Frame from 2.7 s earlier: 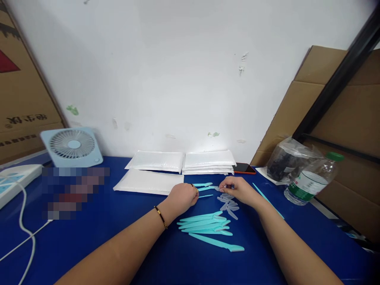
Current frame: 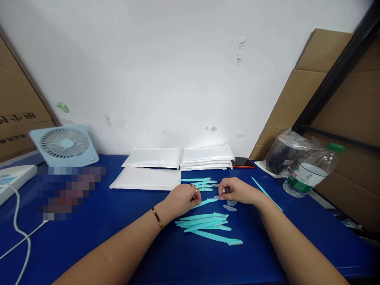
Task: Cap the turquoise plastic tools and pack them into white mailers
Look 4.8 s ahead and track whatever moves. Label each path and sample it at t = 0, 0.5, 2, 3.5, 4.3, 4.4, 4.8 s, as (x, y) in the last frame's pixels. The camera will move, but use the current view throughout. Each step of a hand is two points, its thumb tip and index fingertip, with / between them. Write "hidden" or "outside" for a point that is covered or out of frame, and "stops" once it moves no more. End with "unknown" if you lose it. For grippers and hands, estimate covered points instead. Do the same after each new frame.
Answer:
turquoise plastic tool: hidden hidden hidden (203, 202) (202, 199) (200, 194) hidden
clear plastic cap: hidden hidden hidden (223, 195) (211, 197) hidden hidden
left hand: (200, 203)/(199, 205) (199, 200)/(197, 200) (199, 202)/(197, 203) (201, 204)/(201, 204) (198, 199)/(198, 200) (198, 196)/(199, 193) (198, 206)/(199, 206)
right hand: (221, 198)/(221, 196) (218, 200)/(218, 199) (221, 200)/(221, 201) (227, 197)/(225, 197) (217, 195)/(214, 197) (218, 185)/(214, 186) (222, 187)/(219, 189)

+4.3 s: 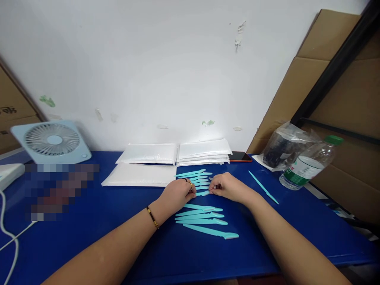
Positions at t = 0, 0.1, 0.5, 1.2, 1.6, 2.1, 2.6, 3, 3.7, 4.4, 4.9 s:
turquoise plastic tool: (201, 222) (201, 222) (201, 222) (201, 222) (201, 222) (201, 222) (201, 222) (201, 222) (201, 222) (204, 216) (200, 202)
turquoise plastic tool: hidden hidden hidden hidden hidden (200, 216) (200, 216) (200, 204) (199, 200) (200, 192) (200, 192)
turquoise plastic tool: hidden hidden hidden (199, 211) (203, 211) (199, 199) (199, 193) (200, 193) (200, 193) hidden hidden
turquoise plastic tool: (198, 207) (198, 207) (198, 200) (198, 194) (199, 191) (199, 191) hidden hidden hidden hidden hidden
clear plastic cap: (213, 179) (212, 179) (215, 184) (208, 194) hidden hidden hidden hidden hidden hidden hidden
clear plastic cap: hidden hidden hidden hidden (235, 192) (216, 197) hidden hidden hidden hidden hidden
clear plastic cap: hidden hidden hidden hidden hidden hidden (228, 182) (224, 195) (215, 198) hidden hidden
clear plastic cap: hidden hidden hidden hidden hidden hidden hidden hidden hidden (228, 182) (214, 201)
left hand: (195, 194)/(194, 196) (194, 191)/(196, 188) (195, 202)/(195, 202) (196, 194)/(196, 196) (203, 210)/(201, 207) (196, 200)/(194, 201) (198, 196)/(198, 194) (199, 206)/(197, 206) (197, 202)/(195, 202) (204, 215)/(202, 207) (199, 204)/(196, 204)
right hand: (213, 190)/(211, 192) (215, 180)/(211, 181) (219, 182)/(216, 184) (211, 194)/(212, 195) (237, 191)/(234, 188) (220, 200)/(220, 199) (231, 187)/(227, 185) (229, 197)/(226, 196) (222, 200)/(219, 200) (233, 181)/(227, 180) (219, 207)/(219, 201)

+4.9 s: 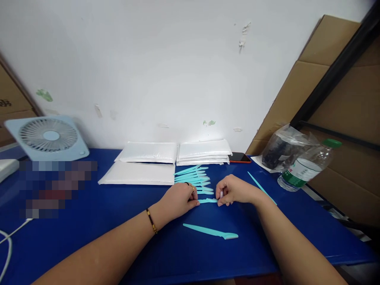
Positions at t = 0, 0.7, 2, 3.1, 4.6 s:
bunch of turquoise plastic tools: (194, 179) (194, 179) (194, 179) (200, 184) (206, 201)
turquoise plastic tool: (210, 231) (211, 225) (203, 209) (197, 201) hidden
turquoise plastic tool: (200, 202) (193, 196) hidden hidden hidden
left hand: (199, 204)/(196, 204) (208, 228)/(206, 223) (200, 211)/(198, 211) (207, 195)/(194, 167) (196, 203)/(196, 195)
right hand: (219, 207)/(219, 201) (232, 183)/(229, 182) (231, 192)/(225, 188) (221, 206)/(219, 202) (215, 204)/(207, 196)

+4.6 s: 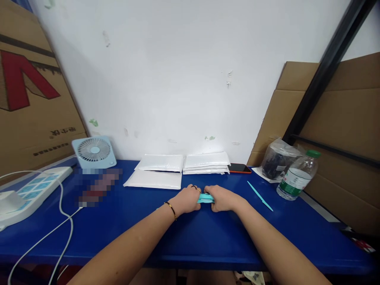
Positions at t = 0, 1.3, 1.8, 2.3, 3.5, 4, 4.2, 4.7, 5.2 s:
white padded mailer: (154, 180) (154, 180) (154, 180) (162, 180) (180, 185) (187, 180) (187, 184) (189, 189) (180, 190)
bunch of turquoise plastic tools: (205, 198) (201, 187) (226, 189) (223, 185) (241, 182) (222, 180) (223, 186) (233, 182) (215, 179)
right hand: (215, 206)/(209, 198) (198, 177)/(196, 170) (227, 178)/(227, 191) (212, 180)/(211, 172) (231, 171)/(225, 170) (212, 172)/(217, 178) (213, 177)/(219, 184) (234, 172)/(233, 176) (208, 172)/(205, 170)

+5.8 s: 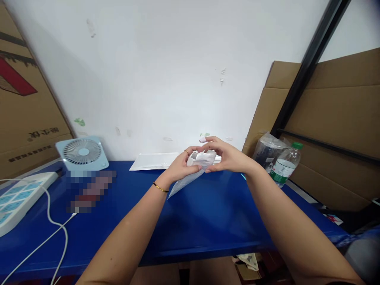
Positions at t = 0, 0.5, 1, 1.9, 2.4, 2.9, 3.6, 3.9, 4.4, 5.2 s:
white padded mailer: (190, 172) (186, 226) (182, 219) (151, 152) (158, 152) stops
white padded mailer: (203, 155) (203, 155) (203, 155) (203, 155) (202, 154) (188, 192) (180, 196) (174, 187) (191, 167) (185, 162)
bunch of turquoise plastic tools: hidden hidden hidden hidden hidden hidden hidden hidden (213, 200) (204, 185)
left hand: (202, 164)/(203, 148) (180, 261)/(199, 235) (186, 267)/(196, 263) (170, 215)/(174, 213) (179, 213)/(181, 211) (175, 183)/(197, 183) (171, 179)/(173, 174) (169, 172)/(168, 165) (202, 169)/(188, 151) (193, 160)/(184, 150)
right hand: (209, 172)/(199, 147) (203, 275)/(210, 270) (205, 244)/(198, 241) (172, 146)/(173, 150) (217, 148)/(220, 150) (213, 192)/(205, 191) (206, 227)/(210, 228) (220, 202)/(214, 195) (206, 183)/(200, 186) (210, 173)/(211, 179)

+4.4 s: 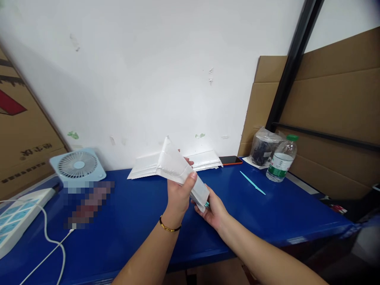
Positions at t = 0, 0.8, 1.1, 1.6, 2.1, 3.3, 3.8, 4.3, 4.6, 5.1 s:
white padded mailer: (182, 172) (179, 167) (165, 161) (136, 167) (155, 172) (158, 171) (148, 180) (147, 191) stops
bunch of turquoise plastic tools: (207, 204) (202, 188) (201, 188) (198, 190) (199, 190) (199, 190) (199, 190) (201, 190) (208, 188) (209, 189)
turquoise plastic tool: hidden hidden hidden hidden hidden (186, 185) (206, 167) hidden hidden hidden
left hand: (194, 173)/(180, 155) (186, 164)/(177, 154) (167, 158)/(164, 152) (122, 162)/(133, 154) (141, 166)/(150, 159) (145, 167)/(149, 161) (153, 182)/(152, 173) (187, 207)/(189, 206) (202, 198)/(200, 184) (206, 203)/(205, 189)
right hand: (204, 185)/(199, 188) (208, 174)/(209, 180) (206, 176)/(205, 179) (205, 177)/(203, 178) (180, 185)/(182, 184) (186, 179)/(189, 179) (215, 170)/(211, 170) (214, 202)/(202, 185) (222, 200)/(208, 182) (223, 199)/(214, 191)

